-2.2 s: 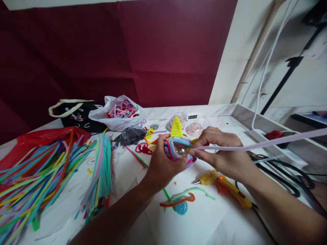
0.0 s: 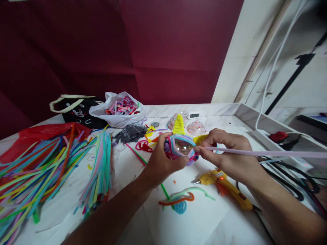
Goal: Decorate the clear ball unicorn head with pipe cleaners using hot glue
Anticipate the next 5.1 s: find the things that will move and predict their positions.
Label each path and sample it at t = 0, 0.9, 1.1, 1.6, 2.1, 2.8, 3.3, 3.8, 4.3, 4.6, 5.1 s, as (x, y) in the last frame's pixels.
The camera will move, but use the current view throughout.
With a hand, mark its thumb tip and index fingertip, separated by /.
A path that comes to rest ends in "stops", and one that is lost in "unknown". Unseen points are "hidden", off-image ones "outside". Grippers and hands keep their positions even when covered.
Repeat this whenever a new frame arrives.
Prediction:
long lilac pipe cleaner: (262, 153) (259, 154) (260, 154) (260, 154) (259, 148) (254, 137) (246, 137) (239, 138) (206, 134) (210, 131) (208, 132)
left hand: (190, 158)/(174, 135) (176, 144)/(172, 132) (178, 142)/(173, 133) (190, 152)/(174, 135) (185, 151)/(174, 135) (180, 146)/(174, 135) (176, 146)/(171, 134) (173, 143)/(172, 134) (174, 142)/(173, 136) (174, 143)/(173, 134) (177, 144)/(174, 134)
right hand: (198, 149)/(204, 153) (197, 148)/(206, 154) (197, 148)/(205, 154) (197, 148)/(204, 154) (194, 154)/(200, 156) (192, 153)/(200, 151) (192, 154)/(200, 151) (191, 153)/(199, 150) (195, 147)/(194, 139) (195, 146)/(189, 133) (196, 142)/(189, 133)

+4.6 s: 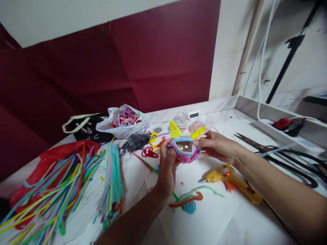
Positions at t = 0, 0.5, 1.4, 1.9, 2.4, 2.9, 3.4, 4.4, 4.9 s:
clear ball unicorn head with yellow ears: (184, 147) (185, 146) (189, 147) (190, 146) (191, 146) (193, 142) (195, 141) stops
long lilac pipe cleaner: (205, 131) (204, 131) (207, 130) (208, 128) (208, 128) (211, 126) (212, 124) (216, 122) (215, 122)
left hand: (173, 147)/(171, 138) (175, 148)/(173, 138) (177, 146)/(174, 140) (173, 144)/(168, 138) (178, 145)/(178, 142) (177, 146)/(172, 146) (177, 145)/(175, 145) (178, 147)/(175, 146) (173, 143)/(173, 145)
right hand: (193, 147)/(187, 135) (194, 143)/(188, 135) (195, 145)/(190, 134) (196, 143)/(193, 134) (197, 143)/(192, 131) (200, 138)/(199, 131) (202, 136)/(201, 131) (204, 134)/(203, 129) (206, 137)/(201, 127)

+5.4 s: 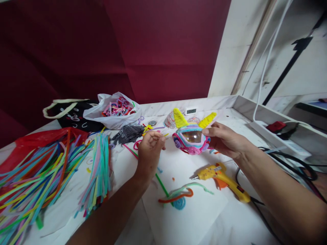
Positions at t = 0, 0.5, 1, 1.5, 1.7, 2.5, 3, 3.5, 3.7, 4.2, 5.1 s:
clear ball unicorn head with yellow ears: (192, 137) (189, 141) (187, 145) (186, 145) (185, 145) (181, 145) (182, 148) (183, 149) (184, 149) (185, 151) (184, 152)
long lilac pipe cleaner: (213, 120) (210, 124) (207, 127) (210, 120) (212, 115) (201, 112) (202, 121) (201, 121) (204, 123) (208, 125) (212, 121)
left hand: (164, 136)/(162, 139) (176, 142)/(171, 131) (181, 146)/(182, 136) (180, 145)/(181, 135) (180, 145)/(180, 134) (176, 146)/(178, 136) (182, 150)/(179, 137) (185, 157)/(183, 145) (186, 156)/(185, 146) (187, 158)/(184, 151) (190, 159)/(188, 151)
right hand: (201, 134)/(197, 127) (197, 137)/(190, 127) (195, 140)/(187, 129) (196, 136)/(189, 128) (195, 136)/(191, 131) (196, 139)/(199, 134) (194, 162)/(190, 158) (194, 161)/(193, 160) (193, 161)/(194, 160) (194, 161)/(193, 159) (194, 161)/(191, 159)

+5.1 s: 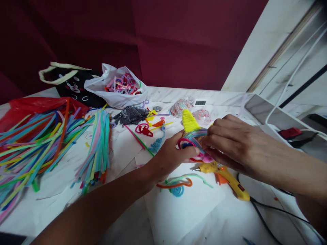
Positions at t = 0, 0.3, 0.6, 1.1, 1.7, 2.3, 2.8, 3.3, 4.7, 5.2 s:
clear ball unicorn head with yellow ears: (194, 142) (193, 141) (192, 139) (200, 137) (197, 138) (198, 140) (199, 140) (200, 143) (194, 146) (194, 149)
long lilac pipe cleaner: (241, 109) (240, 109) (240, 106) (232, 106) (235, 108) (241, 116) (250, 106) (258, 118) hidden (227, 125)
left hand: (200, 149)/(198, 141) (199, 149)/(197, 141) (197, 147)/(198, 137) (197, 142)/(198, 133) (203, 144)/(201, 133) (206, 149)/(201, 135) (203, 148)/(199, 133) (200, 148)/(196, 134) (186, 142)/(183, 141) (201, 139)/(200, 134)
right hand: (208, 152)/(202, 149) (206, 148)/(206, 149) (207, 148)/(203, 147) (234, 141)/(227, 131) (219, 151)/(217, 147) (216, 147)/(217, 149) (220, 147)/(221, 145) (228, 137)/(224, 136) unknown

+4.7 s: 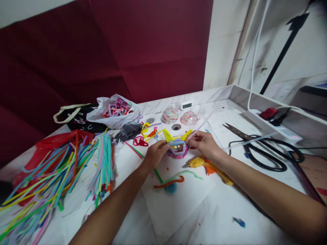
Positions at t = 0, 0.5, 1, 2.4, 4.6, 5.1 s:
clear ball unicorn head with yellow ears: (178, 147) (178, 149) (175, 149) (172, 149) stops
long lilac pipe cleaner: hidden (203, 122) hidden (189, 118) stops
large black-handled scissors: (254, 140) (254, 140) (254, 140) (254, 140) hidden (216, 156)
left hand: (170, 145)/(169, 145) (179, 140)/(179, 136) (180, 142)/(178, 140) (175, 145)/(175, 140) (174, 143)/(174, 139) (174, 142)/(171, 139)

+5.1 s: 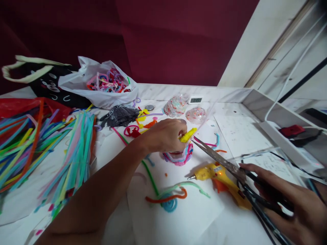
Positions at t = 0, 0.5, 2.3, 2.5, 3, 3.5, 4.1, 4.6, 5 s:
large black-handled scissors: (243, 178) (236, 178) (234, 179) (233, 179) (232, 178) (231, 181) (229, 179) (231, 178) hidden
right hand: (257, 198)/(246, 167) (250, 195)/(239, 168) (242, 197)/(236, 168) (242, 199)/(235, 168) (243, 196)/(235, 169) (238, 195)/(231, 170) (235, 194)/(231, 169) (240, 196)/(231, 169) unknown

